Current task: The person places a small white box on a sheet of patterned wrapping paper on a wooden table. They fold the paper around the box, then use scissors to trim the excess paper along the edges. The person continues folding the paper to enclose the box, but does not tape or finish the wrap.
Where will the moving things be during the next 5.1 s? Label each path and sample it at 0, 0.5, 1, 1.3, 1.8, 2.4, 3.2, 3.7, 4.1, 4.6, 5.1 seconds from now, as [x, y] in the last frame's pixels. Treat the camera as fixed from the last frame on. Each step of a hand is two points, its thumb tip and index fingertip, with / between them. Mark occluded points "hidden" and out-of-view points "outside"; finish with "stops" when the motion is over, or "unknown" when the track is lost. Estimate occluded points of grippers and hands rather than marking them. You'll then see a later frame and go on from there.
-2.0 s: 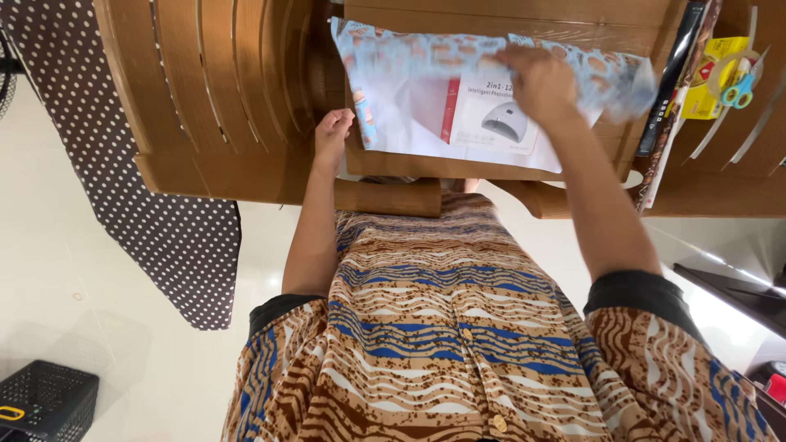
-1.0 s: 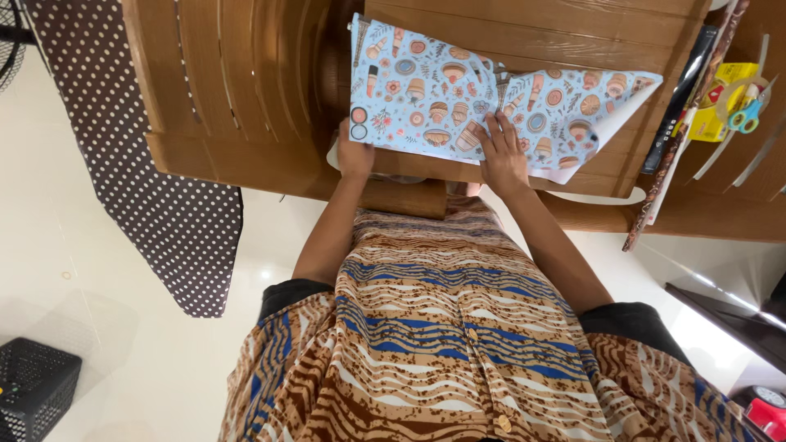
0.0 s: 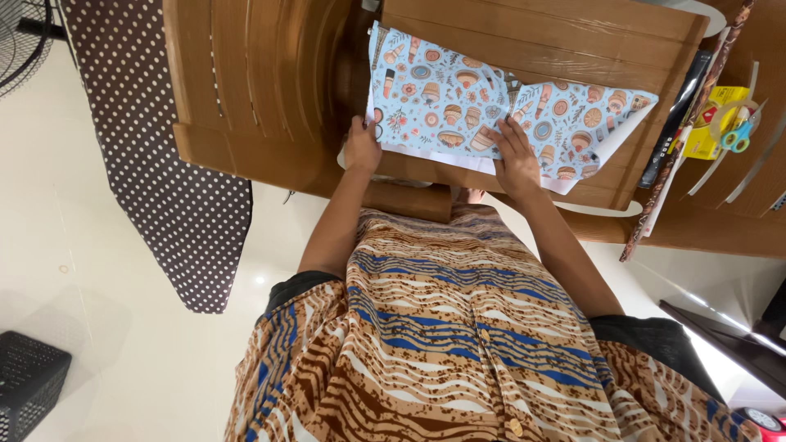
light blue patterned wrapping paper sheet: [501, 113] [505, 111] [501, 113] [501, 115] [502, 115] [503, 131] [495, 131] [497, 132] [506, 121] [503, 120] [492, 126]
left hand: [374, 144]/[373, 124] [367, 110]/[384, 116] [374, 114]/[380, 119] [376, 116]/[367, 125] [374, 116]/[364, 124] [373, 126]/[364, 130] [365, 130]/[355, 135] [509, 147]/[521, 118] [512, 149]/[523, 117] [501, 114]/[506, 87] [481, 82]/[479, 84]
right hand: [499, 157]/[491, 132] [496, 158]/[489, 134] [494, 158]/[485, 135] [493, 159]/[486, 137] [497, 166]/[484, 141] [545, 189]/[547, 175] [543, 196]/[547, 191] [545, 192]/[548, 187] [541, 137]/[549, 111] [530, 131]/[545, 105] [534, 134]/[550, 109]

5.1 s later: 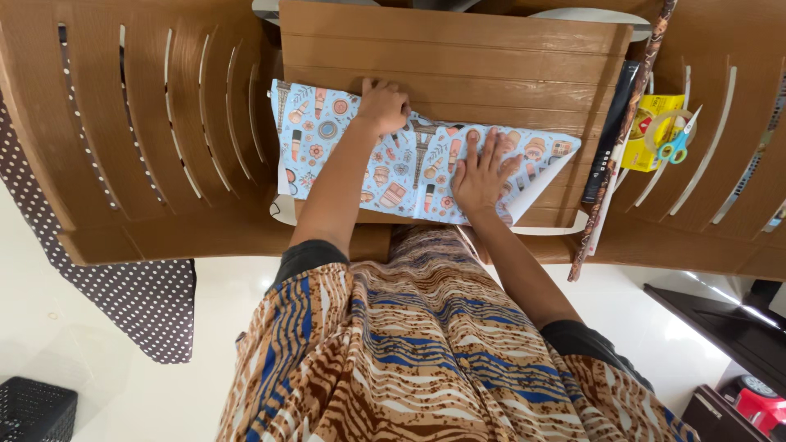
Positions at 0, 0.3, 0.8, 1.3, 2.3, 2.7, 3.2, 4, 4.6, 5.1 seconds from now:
light blue patterned wrapping paper sheet: [415, 162] [417, 161] [419, 156] [419, 155] [421, 177] [421, 120] [421, 120] [390, 112] [390, 106] [393, 112]
small white and red box: hidden hidden hidden [427, 183] [427, 183] [427, 183] [471, 187] [599, 175] [590, 153] [656, 175]
left hand: [404, 112]/[404, 112] [400, 104]/[395, 104] [292, 129]/[294, 138] [284, 66]/[316, 72] [277, 107]/[292, 79] [357, 142]/[356, 125] [396, 162]/[408, 152] [425, 229]/[437, 195] [428, 213]/[429, 200] [415, 176]/[415, 174]
right hand: [462, 161]/[473, 134] [464, 160]/[475, 133] [468, 152]/[479, 124] [469, 141]/[481, 116] [617, 206]/[620, 185] [474, 171]/[487, 160] [491, 189]/[496, 178] [584, 197]/[578, 194] [597, 174]/[574, 176] [634, 199]/[656, 206]

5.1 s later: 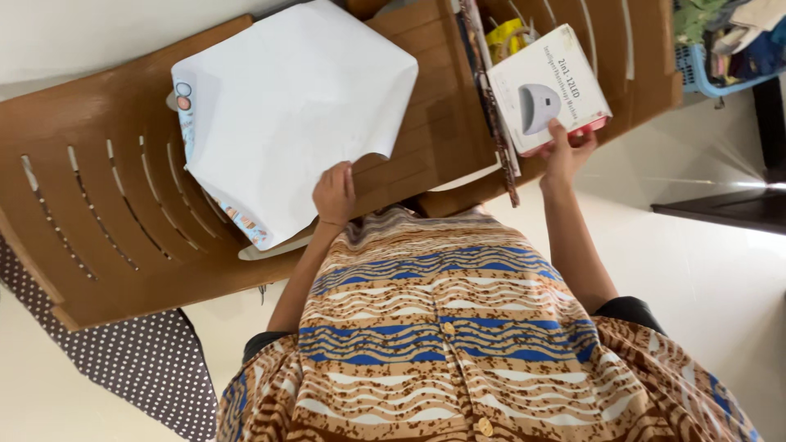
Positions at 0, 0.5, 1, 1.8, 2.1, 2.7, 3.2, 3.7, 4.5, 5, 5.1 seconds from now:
light blue patterned wrapping paper sheet: [290, 113] [298, 110] [294, 104] [286, 108] [281, 114] [272, 112] [304, 108] [301, 94] [296, 124] [330, 146] [327, 156]
small white and red box: [549, 91] [563, 112] [529, 99] [529, 86] [452, 79] [423, 35] [432, 38] stops
left hand: [348, 168]/[348, 166] [337, 146]/[336, 141] [346, 142]/[346, 140] [344, 146]/[343, 142] [307, 148]/[305, 141] [321, 184]/[322, 176] [232, 157]/[190, 150] [239, 188]/[211, 174] [245, 182]/[246, 169] [258, 173]/[262, 171] [243, 179]/[247, 177]
right hand: [556, 123]/[585, 124] [557, 129]/[617, 122] [517, 105]/[577, 75] [521, 93]/[588, 67] [495, 87]/[490, 91] [446, 50]/[426, 65] [425, 88]/[453, 65] [238, 69]/[247, 38] [277, 144]/[275, 134] [340, 153]/[333, 140] [411, 133]/[412, 118]

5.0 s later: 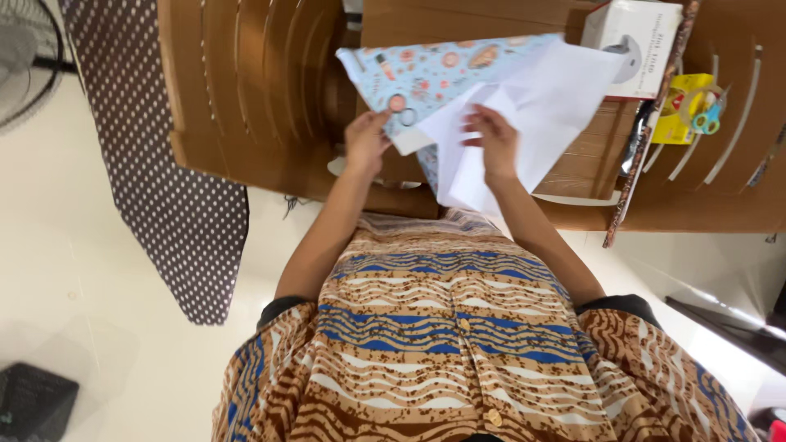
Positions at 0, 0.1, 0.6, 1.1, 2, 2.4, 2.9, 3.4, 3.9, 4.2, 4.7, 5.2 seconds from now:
light blue patterned wrapping paper sheet: [485, 108] [473, 116] [426, 117] [468, 137] [450, 138] [454, 137] [437, 134] [427, 132] [436, 134] [441, 124] [473, 134] [545, 164]
left hand: [387, 113]/[388, 113] [369, 114]/[371, 114] [309, 113]/[313, 114] [302, 102]/[303, 101] [317, 134]/[318, 119] [324, 57]/[327, 72] [318, 50]/[311, 57] [415, 128]/[421, 106] [417, 122]/[419, 94] [452, 131]/[455, 114] [523, 163]/[525, 143] [577, 152]/[572, 161]
right hand: [479, 121]/[475, 107] [545, 129]/[550, 116] [533, 133]/[530, 130] [629, 126]/[640, 123] [587, 132]/[607, 119] [588, 128]/[611, 119] [580, 132]/[602, 118] [582, 135]/[572, 134] [550, 179]/[549, 178] [560, 160]/[559, 160] [559, 171]/[580, 139] [606, 181]/[620, 174]

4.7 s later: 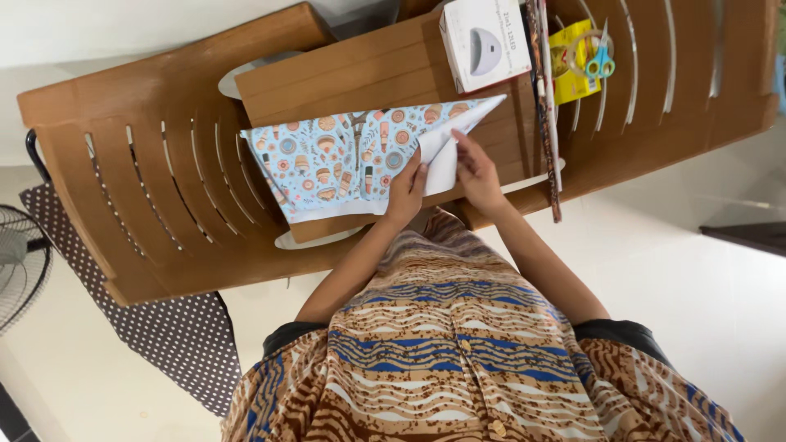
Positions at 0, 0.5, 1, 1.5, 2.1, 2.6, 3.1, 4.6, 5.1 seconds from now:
light blue patterned wrapping paper sheet: [366, 160] [420, 167] [432, 174] [441, 182] [422, 178] [423, 181] [414, 186] [500, 141] [497, 122]
left hand: [426, 166]/[422, 147] [451, 143]/[455, 151] [460, 148]/[461, 135] [467, 147]/[462, 140] [464, 144]/[461, 140] [466, 145]/[461, 137] [473, 151]/[466, 142] [440, 163]/[425, 160] [412, 146]/[409, 144]
right hand: [454, 162]/[456, 128] [472, 164]/[478, 153] [488, 145]/[494, 137] [481, 143]/[479, 129] [475, 142]/[477, 132] [476, 139]/[476, 130] [477, 128]/[474, 126] outside outside

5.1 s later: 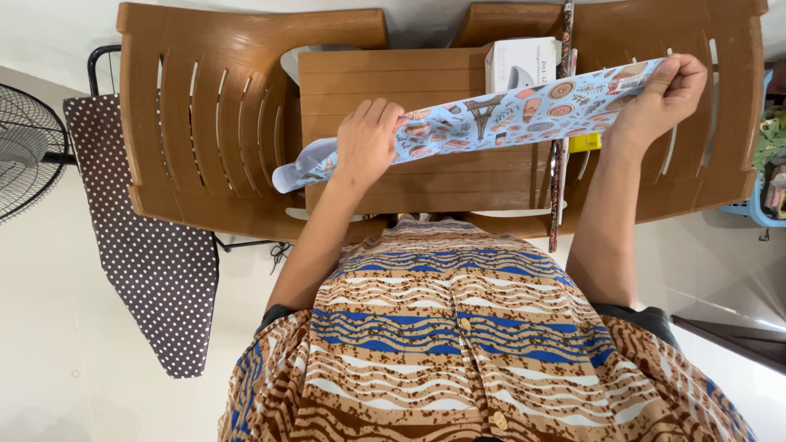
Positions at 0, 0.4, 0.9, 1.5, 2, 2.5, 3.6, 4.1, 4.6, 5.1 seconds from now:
light blue patterned wrapping paper sheet: [473, 126] [462, 132] [432, 156] [474, 163] [489, 145] [496, 157] [526, 177] [544, 173] [519, 161] [496, 185]
left hand: [400, 121]/[397, 118] [384, 116]/[382, 117] [403, 134]/[405, 126] [397, 147]/[383, 121] [361, 131]/[356, 114] [347, 114]/[350, 111] [329, 115]/[349, 125] [374, 129]/[390, 120] [376, 132]/[378, 145] [373, 172]/[385, 171]
right hand: [675, 57]/[667, 62] [659, 78]/[650, 83] [591, 87]/[638, 59] [457, 138]/[461, 132] [491, 131]/[480, 129] [506, 139]/[492, 136] [513, 134]/[515, 131] [530, 133]/[532, 127] [536, 122]/[542, 116] [492, 149]/[498, 146]

